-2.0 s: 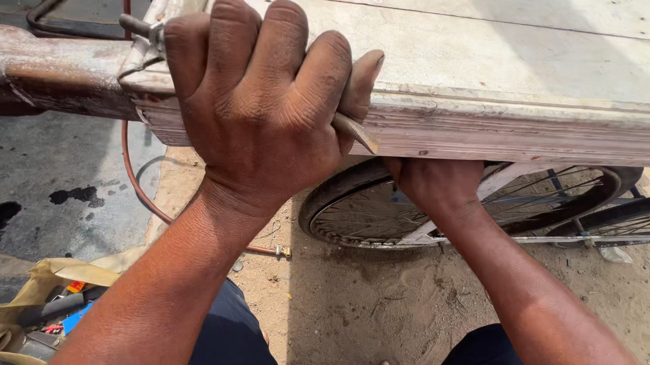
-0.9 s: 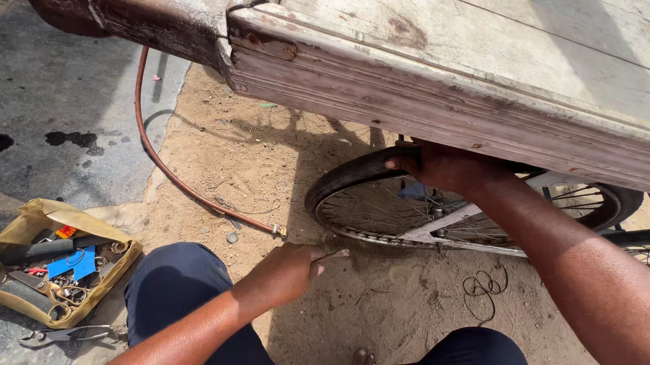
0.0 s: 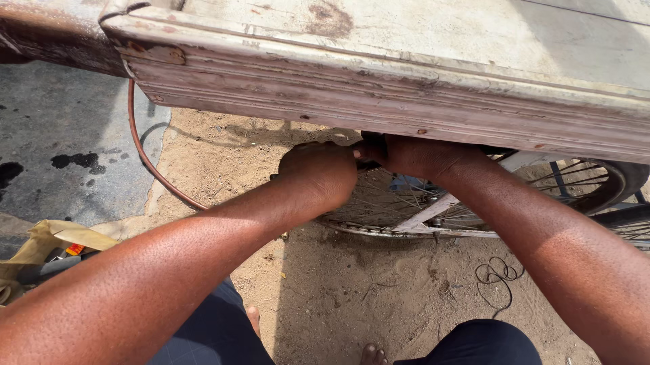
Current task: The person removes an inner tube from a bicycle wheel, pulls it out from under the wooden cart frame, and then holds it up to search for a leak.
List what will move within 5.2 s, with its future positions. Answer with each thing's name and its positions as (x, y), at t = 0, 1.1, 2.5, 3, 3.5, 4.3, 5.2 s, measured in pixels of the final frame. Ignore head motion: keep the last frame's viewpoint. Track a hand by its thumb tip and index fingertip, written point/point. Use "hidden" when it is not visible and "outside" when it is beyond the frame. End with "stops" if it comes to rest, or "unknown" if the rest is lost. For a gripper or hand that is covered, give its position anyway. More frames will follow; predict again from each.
dark steel rod tire lever: (274, 177) (357, 179) (364, 190) (381, 189) (382, 191) (383, 193) (375, 214)
curved silver tire lever: hidden hidden hidden (447, 187) (398, 190) (332, 209) (324, 178)
spoked cart wheel with black tire: (452, 195) (495, 191) (477, 201) (479, 195) (475, 194) (475, 194) (444, 192)
left hand: (341, 179)/(334, 181) (364, 183)/(362, 193) (374, 187)/(375, 191) (375, 200)/(374, 185) (382, 197)/(397, 200) (336, 221)/(334, 214) (321, 172)/(314, 177)
right hand: (356, 154)/(373, 141) (361, 138)/(373, 107) (351, 142)/(383, 133) (437, 204)/(439, 192) (391, 193)/(396, 201) (377, 208)/(383, 207) (381, 225)/(376, 175)

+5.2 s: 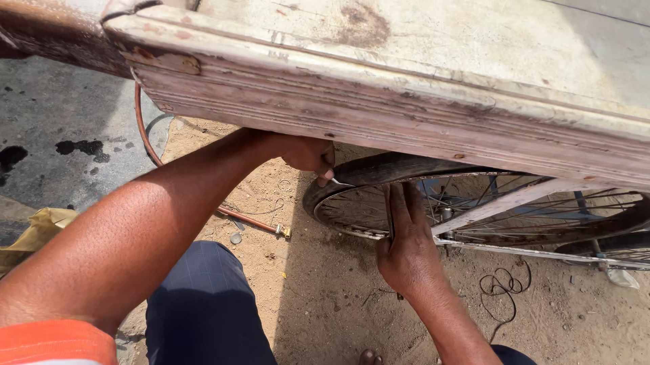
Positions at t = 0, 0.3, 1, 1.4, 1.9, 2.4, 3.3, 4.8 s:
dark steel rod tire lever: (390, 225) (390, 221) (404, 218) (405, 221) (404, 216) (465, 245) (560, 290) (578, 162)
curved silver tire lever: (337, 181) (339, 179) (352, 179) (360, 192) (357, 193) (367, 214) (380, 246) (381, 244)
spoked cart wheel with black tire: (467, 208) (465, 200) (490, 204) (505, 215) (507, 213) (483, 216) (481, 203) (454, 195)
left hand: (334, 175)/(326, 179) (340, 174)/(328, 175) (347, 180)/(332, 168) (359, 198)/(337, 189) (363, 199)/(369, 201) (360, 203)/(372, 199) (386, 187)/(383, 185) (379, 187)/(378, 185)
right hand: (396, 238)/(395, 184) (391, 240)/(391, 183) (403, 229)/(406, 173) (403, 236)/(410, 180) (408, 232)/(407, 181) (407, 236)/(394, 192) (580, 251)/(581, 233) (465, 182)/(473, 167)

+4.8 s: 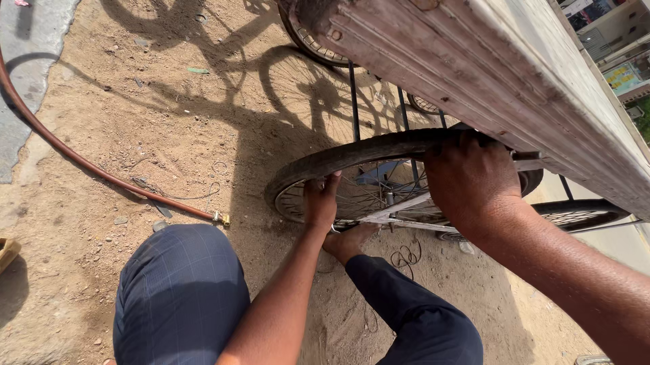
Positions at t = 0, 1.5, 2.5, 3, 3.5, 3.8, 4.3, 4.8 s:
dark steel rod tire lever: (520, 156) (469, 143) (421, 200) (383, 271) (380, 220) (356, 189) (303, 217) (282, 195)
curved silver tire lever: (332, 225) (349, 227) (347, 225) (345, 231) (337, 234) (338, 233) (336, 203) (338, 205)
spoked cart wheel with black tire: (401, 182) (385, 186) (401, 186) (421, 188) (436, 191) (438, 190) (436, 195) (426, 195)
left hand: (339, 172)/(330, 172) (361, 185)/(358, 175) (355, 172)/(350, 173) (353, 177)/(347, 180) (343, 175)/(343, 204) (347, 174)/(347, 202) (322, 225)/(307, 234) (276, 194)/(270, 194)
right hand: (443, 166)/(446, 156) (421, 163)/(431, 159) (436, 211)/(439, 207) (380, 261)/(377, 269) (378, 212)/(385, 212) (358, 213)/(358, 211) (336, 220)/(345, 196) (341, 222)/(361, 177)

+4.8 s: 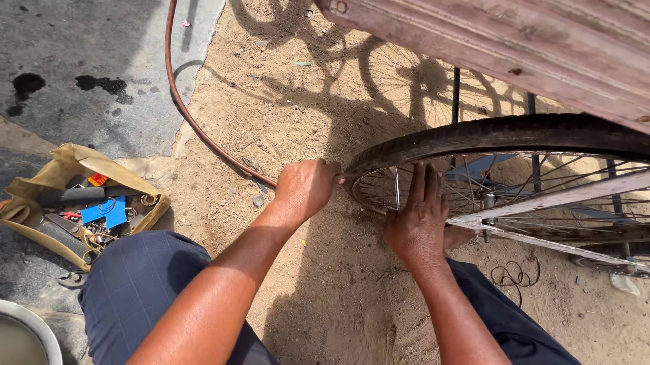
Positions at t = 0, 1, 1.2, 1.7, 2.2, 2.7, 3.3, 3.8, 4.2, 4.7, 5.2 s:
dark steel rod tire lever: (343, 177) (307, 122) (303, 138) (377, 176) (409, 167) (409, 167) (401, 184) (426, 211) (422, 209) (416, 202) (423, 201)
curved silver tire lever: (397, 191) (373, 199) (366, 192) (398, 199) (441, 183) (446, 183) (437, 168) (445, 184) (466, 213) (455, 173) (444, 130)
spoked cart wheel with black tire: (503, 188) (482, 170) (485, 173) (495, 168) (512, 169) (513, 172) (504, 181) (510, 178) (507, 181) (488, 162) (473, 169)
left hand: (337, 176)/(332, 175) (344, 164)/(339, 155) (343, 171)/(349, 164) (377, 182)/(388, 194) (408, 169)/(414, 181) (409, 161)/(422, 175) (410, 171)/(415, 175) (433, 167)/(433, 183) (429, 167)/(430, 178) (421, 161)/(421, 172) (430, 159)/(428, 170)
right hand: (400, 209)/(424, 163) (369, 184)/(368, 173) (370, 172)/(366, 171) (400, 178)/(393, 168) (429, 179)/(425, 171) (429, 184)/(425, 176) (446, 181)/(444, 156) (462, 186)/(464, 174) (494, 221)/(487, 198) (473, 142)/(483, 139) (447, 108)/(458, 104)

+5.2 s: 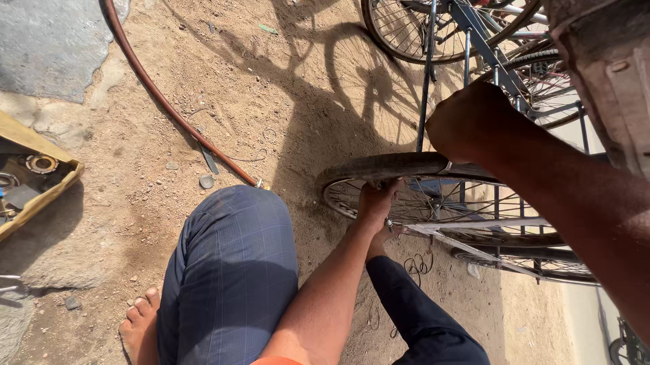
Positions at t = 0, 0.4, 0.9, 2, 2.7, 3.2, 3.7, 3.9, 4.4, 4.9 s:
dark steel rod tire lever: (387, 219) (386, 205) (385, 188) (358, 180) (365, 196) (372, 201) (388, 229) (388, 227) (394, 232) (404, 239)
curved silver tire lever: (448, 165) hidden hidden (381, 142) (374, 144) (391, 174) (508, 202) (503, 202) (493, 200) (483, 198)
spoked cart wheel with black tire: (452, 203) (456, 201) (454, 198) (488, 215) (494, 219) (492, 219) (476, 206) (476, 206) (457, 207) (470, 203)
left hand: (401, 180)/(394, 189) (411, 181)/(402, 186) (399, 185)/(391, 192) (351, 176)/(346, 177) (369, 201)/(367, 211) (389, 193)/(380, 180) (408, 191)/(399, 181) (409, 186)/(399, 176) (416, 196)/(409, 197) (423, 186)/(406, 200)
right hand: (457, 145)/(467, 143) (485, 178)/(482, 178) (475, 184)/(481, 196) (386, 140)/(418, 166) (382, 145)/(408, 158) (403, 177)/(411, 164) (506, 227)/(498, 219) (496, 185)/(501, 188) (466, 179)/(471, 169) (480, 223)/(485, 202)

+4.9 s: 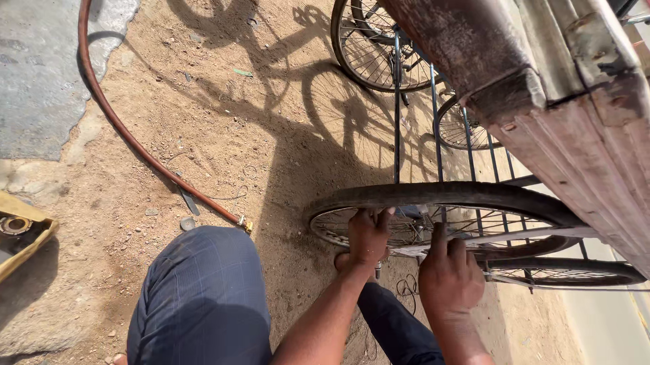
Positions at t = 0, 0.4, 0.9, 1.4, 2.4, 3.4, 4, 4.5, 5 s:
dark steel rod tire lever: (378, 262) (373, 256) (366, 253) (364, 248) (370, 251) (359, 243) (346, 238) (343, 253) (346, 256)
curved silver tire lever: (444, 218) (403, 230) (443, 234) hidden hidden (449, 226) (527, 295) (492, 290) (461, 314)
spoked cart wheel with black tire: (437, 223) (443, 233) (437, 227) (429, 230) (431, 224) (445, 229) (427, 235) (413, 248) (443, 251)
left hand: (392, 208)/(378, 223) (392, 219)/(384, 217) (380, 215)/(372, 217) (381, 207)/(374, 209) (389, 213)/(377, 211) (372, 210)/(367, 205) (361, 208)/(350, 192) (351, 216)/(345, 208) (343, 224)/(345, 223)
right hand: (443, 243)/(445, 222) (397, 244)/(398, 238) (473, 252)/(459, 237) (452, 196)/(459, 202) (481, 234)/(474, 214) (454, 248)/(457, 244) (520, 284)/(507, 291) (491, 276)/(478, 266) (460, 322)/(459, 318)

